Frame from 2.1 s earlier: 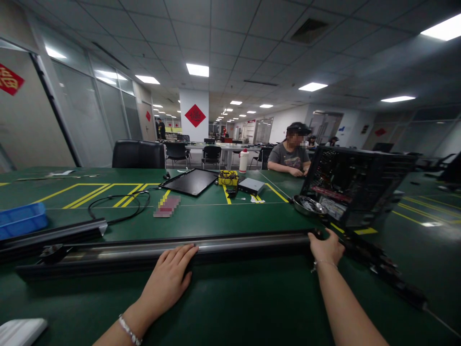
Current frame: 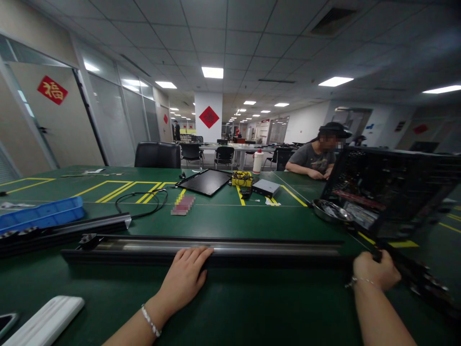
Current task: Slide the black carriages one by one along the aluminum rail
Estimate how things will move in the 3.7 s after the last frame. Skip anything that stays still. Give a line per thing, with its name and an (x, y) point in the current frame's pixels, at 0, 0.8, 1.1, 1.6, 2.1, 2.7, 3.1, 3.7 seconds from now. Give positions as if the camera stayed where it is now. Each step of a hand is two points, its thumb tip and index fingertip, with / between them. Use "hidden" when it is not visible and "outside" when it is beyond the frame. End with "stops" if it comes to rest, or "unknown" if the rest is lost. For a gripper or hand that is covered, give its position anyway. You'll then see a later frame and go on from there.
black carriage: (89, 241) (89, 241) (89, 241) hidden hidden (106, 242) (111, 241) (115, 241)
left hand: (202, 270)/(214, 251) (206, 269)/(214, 250) (207, 267)/(213, 249) (112, 214)/(82, 198) (114, 236)/(91, 231) (123, 239)/(108, 232) (122, 237)/(105, 236) (122, 240)/(114, 242)

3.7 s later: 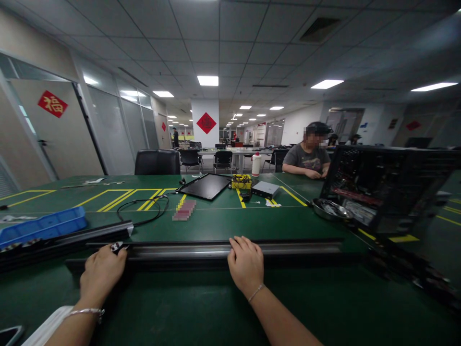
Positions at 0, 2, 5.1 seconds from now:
black carriage: (118, 248) hidden (135, 248)

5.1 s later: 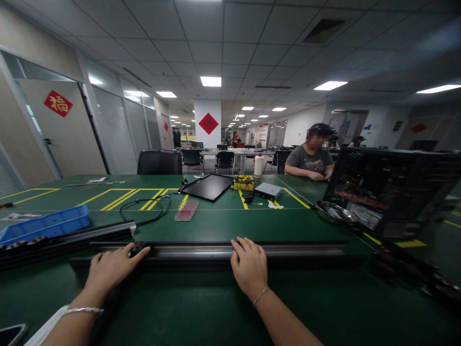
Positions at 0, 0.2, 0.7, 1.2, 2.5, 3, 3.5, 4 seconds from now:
black carriage: (138, 248) (139, 248) (140, 247) (143, 247) (146, 249) stops
left hand: (139, 260)/(144, 247) (136, 262)/(145, 248) (137, 260)/(144, 247) (143, 248)/(129, 239) (142, 255)/(147, 239) (143, 253)/(146, 238) (145, 261)/(149, 244) (146, 255)/(147, 238)

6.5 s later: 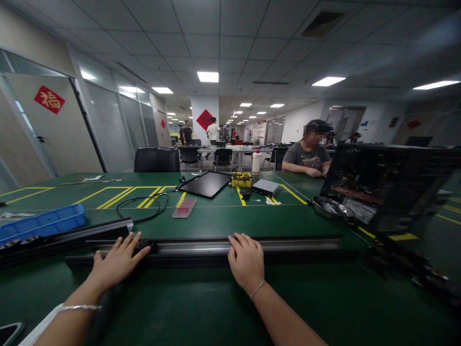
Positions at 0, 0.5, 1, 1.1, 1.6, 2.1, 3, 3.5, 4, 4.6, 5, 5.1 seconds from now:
black carriage: hidden hidden (150, 245) (149, 245) (150, 247) (151, 248) (154, 247) (154, 247) (158, 247) (161, 247) stops

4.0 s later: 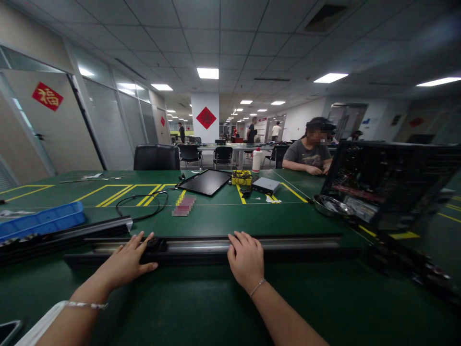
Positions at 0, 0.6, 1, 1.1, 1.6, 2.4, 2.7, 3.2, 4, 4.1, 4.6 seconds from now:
black carriage: (157, 245) (160, 245) (162, 245) (163, 245) (166, 245) (168, 245) (169, 246) (171, 245) stops
left hand: (155, 263)/(151, 234) (157, 263)/(153, 235) (161, 264)/(155, 235) (160, 264)/(155, 234) (163, 265)/(159, 234) (166, 267)/(160, 237) (168, 267)/(162, 237) (167, 267)/(163, 236) stops

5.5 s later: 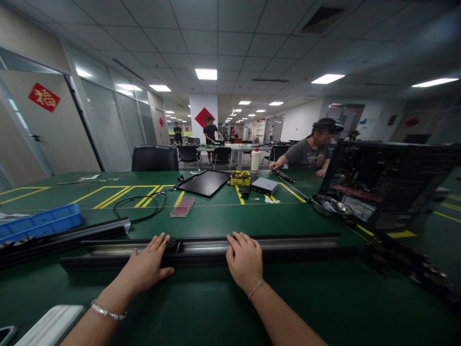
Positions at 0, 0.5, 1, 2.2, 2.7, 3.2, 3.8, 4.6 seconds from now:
black carriage: (174, 246) (177, 246) (178, 246) (181, 246) (184, 246) (186, 246) (189, 246) hidden
left hand: (169, 267)/(168, 237) (170, 268)/(170, 237) (172, 267)/(172, 237) (177, 270)/(172, 239) (175, 273)/(176, 239) (173, 272)/(178, 239) (174, 272)/(179, 241) unknown

